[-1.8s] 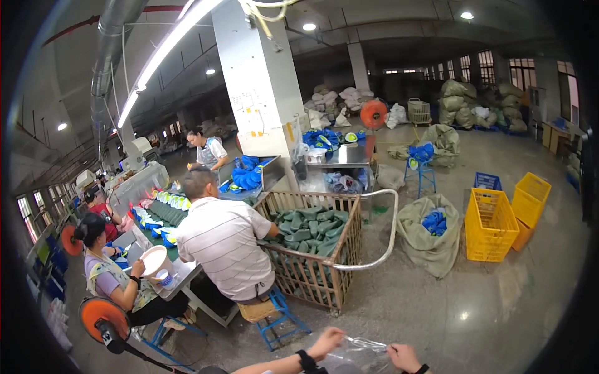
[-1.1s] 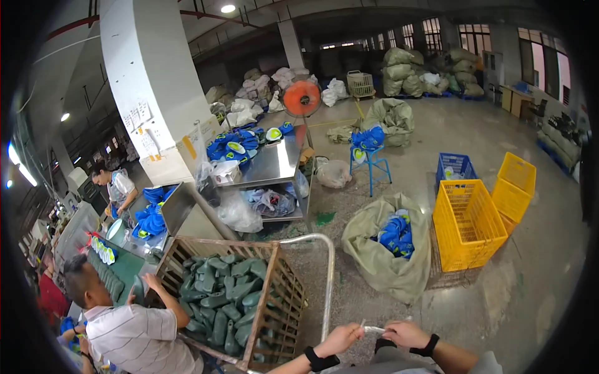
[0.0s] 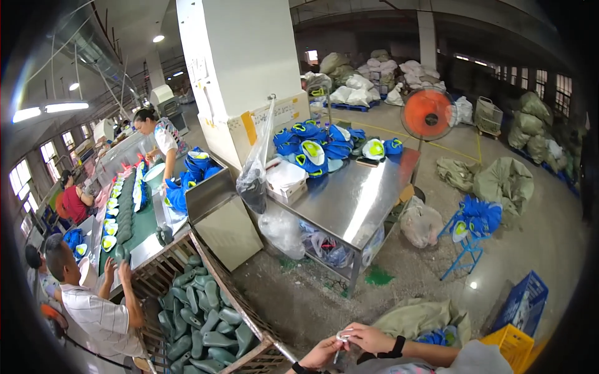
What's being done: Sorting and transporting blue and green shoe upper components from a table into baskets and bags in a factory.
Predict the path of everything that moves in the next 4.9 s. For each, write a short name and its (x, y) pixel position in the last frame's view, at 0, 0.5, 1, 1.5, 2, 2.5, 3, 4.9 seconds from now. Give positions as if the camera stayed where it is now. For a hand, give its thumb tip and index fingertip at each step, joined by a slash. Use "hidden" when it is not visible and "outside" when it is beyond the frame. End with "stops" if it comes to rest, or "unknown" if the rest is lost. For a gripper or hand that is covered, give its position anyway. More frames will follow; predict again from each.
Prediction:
clear plastic wrapper: (342, 338) (393, 284) (418, 235) (420, 200) (437, 185) (434, 182) (429, 184) hidden
left hand: (342, 344)/(349, 342) (393, 287)/(396, 290) (418, 236)/(417, 235) (419, 201)/(419, 197) (438, 183)/(440, 185) (432, 184)/(430, 185) (427, 183)/(430, 184) (444, 284)/(441, 289)
right hand: (350, 340)/(343, 335) (396, 287)/(397, 284) (420, 237)/(425, 235) (422, 202)/(425, 203) (440, 188)/(439, 186) (438, 180)/(439, 180) (430, 182)/(430, 182) (385, 178)/(379, 177)

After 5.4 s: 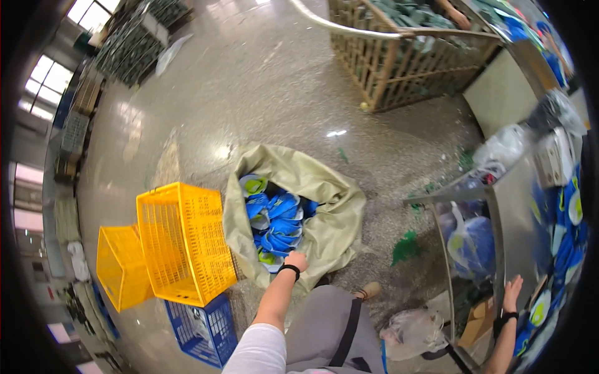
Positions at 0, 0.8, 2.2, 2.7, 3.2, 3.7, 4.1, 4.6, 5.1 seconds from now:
olive woven sack: (298, 213) (298, 213) (298, 213) (297, 227) (305, 225) (337, 245) (335, 211) (259, 194) (168, 237)
bundle of blue shoe uppers: (276, 224) (269, 233) (181, 277) (190, 262) stops
curved bundle of blue shoe uppers: hidden hidden (276, 218) (276, 218) (298, 242) (254, 216) (105, 189) (168, 254) (168, 254)
left hand: (307, 264)/(304, 258) (277, 237)/(277, 237) (163, 274)/(166, 274) (279, 267)/(280, 257) (306, 266)/(304, 256) (200, 239)/(202, 213) (65, 254)/(62, 236) (204, 267)/(182, 243) (151, 328)/(150, 311)
right hand: (509, 284)/(518, 275) (512, 285)/(521, 278) (301, 271)/(297, 248) (342, 299)/(345, 296) (359, 294)/(355, 288) (359, 294)/(362, 289) (384, 247)/(383, 246) (154, 240)/(149, 243) (76, 304)/(84, 309)

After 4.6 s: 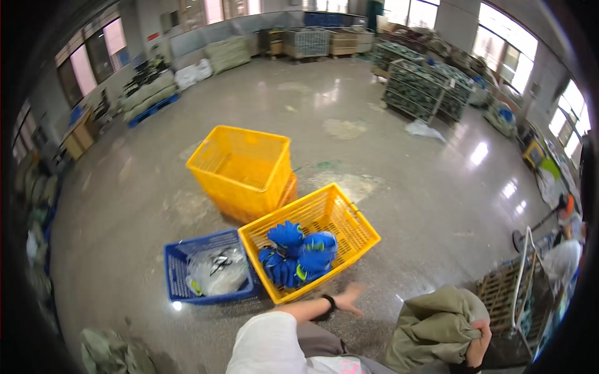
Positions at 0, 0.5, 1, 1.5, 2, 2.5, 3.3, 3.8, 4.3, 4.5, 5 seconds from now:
olive woven sack: (438, 329) (377, 288) (147, 337) (121, 350) outside hidden hidden (84, 335) hidden hidden hidden
large pale green woven sack: (117, 353) (117, 353) (117, 353) (117, 353) (117, 353) (121, 368) hidden (116, 364) outside hidden hidden
left hand: (364, 313)/(370, 284) (326, 318)/(335, 304) (140, 345)/(129, 333) outside (130, 371)/outside unknown
right hand: (476, 335)/(476, 334) (402, 277)/(385, 281) (99, 353)/(103, 349) (101, 316)/(102, 312) (121, 367)/(125, 373) (99, 344)/(100, 346) unknown

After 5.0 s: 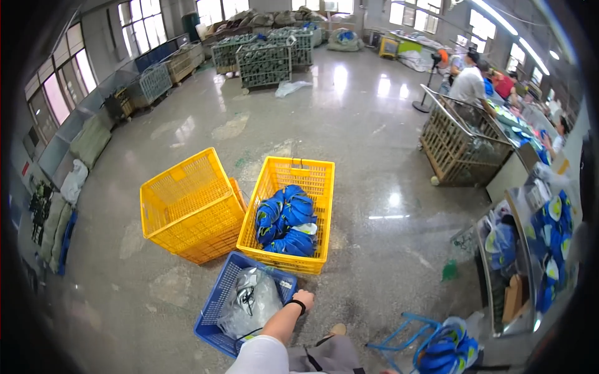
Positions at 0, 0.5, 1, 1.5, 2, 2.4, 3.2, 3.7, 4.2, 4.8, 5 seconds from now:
yellow slotted plastic crate: (287, 213) (289, 205) (315, 200) (315, 200) (315, 200) hidden hidden hidden hidden hidden hidden
curved bundle of blue shoe uppers: (283, 212) (283, 212) (304, 214) (299, 220) (369, 176) (464, 220) (531, 215) stops
left hand: (311, 302)/(310, 300) (344, 271)/(326, 264) (324, 231)/(317, 224) (315, 241)/(306, 236) (383, 167)/(393, 161) (497, 169)/(502, 175) (520, 200)/(521, 192) (527, 198)/(530, 194) (521, 222)/(530, 223) (516, 206)/(523, 212) (517, 202)/(522, 206)
right hand: outside/(381, 372) (398, 353)/(397, 349) (386, 336)/(386, 335) (377, 332)/(376, 332) (384, 289)/(380, 290) (436, 244)/(437, 240) (507, 253)/(506, 259) (527, 237)/(530, 233) (532, 233)/(533, 229) (532, 248)/(536, 238) (538, 246)/(542, 240)

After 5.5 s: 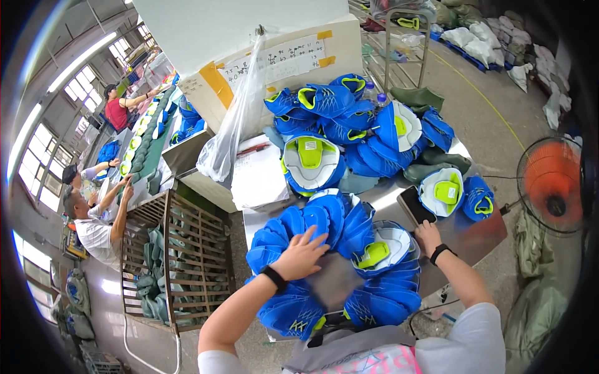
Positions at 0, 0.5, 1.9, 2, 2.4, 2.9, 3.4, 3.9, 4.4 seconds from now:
curved bundle of blue shoe uppers: (323, 262) (313, 257) (313, 264) (308, 266) (310, 264) (310, 261) (307, 260) (303, 259) (296, 262)
small black thread snips: hidden hidden hidden hidden hidden (322, 244) (326, 245) (323, 233) (336, 216)
left hand: (318, 268)/(327, 247) (336, 239)/(335, 237) (297, 239)/(297, 239) (294, 245)/(299, 241) (311, 238)/(305, 236) (314, 232)/(314, 231) (322, 237)/(315, 237) (325, 234)/(325, 233) (333, 220)/(329, 222)
right hand: (419, 236)/(419, 233) (376, 202)/(383, 206) (375, 241)/(373, 237) (370, 240)/(368, 237) (361, 233)/(361, 231) (324, 251)/(330, 249) (329, 249)/(337, 252) (323, 241)/(329, 244) (335, 220)/(333, 222)

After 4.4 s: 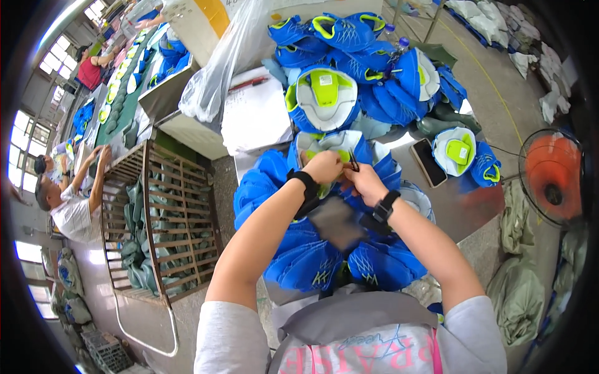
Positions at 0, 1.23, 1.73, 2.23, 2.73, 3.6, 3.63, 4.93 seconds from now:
curved bundle of blue shoe uppers: (304, 217) (299, 214) (299, 214) (298, 214) (287, 198) (287, 198) (286, 198) (107, 84)
small black thread snips: (353, 163) (479, 194) (446, 184) (451, 199) hidden hidden hidden hidden
white tie string: hidden (423, 173) (381, 119) hidden hidden hidden hidden hidden
left hand: (344, 167)/(337, 169) (386, 175)/(375, 172) (347, 244)/(342, 213) (325, 268)/(300, 249) (264, 250)/(255, 227) (257, 235)/(258, 199) (257, 234)/(260, 199) (104, 123)/(95, 108)
right hand: (347, 168)/(344, 170) (475, 180)/(470, 194) (443, 195)/(448, 180) (357, 256)/(362, 232) (378, 278)/(382, 272) (321, 168)/(355, 151) (320, 174)/(351, 154) (101, 71)/(110, 46)

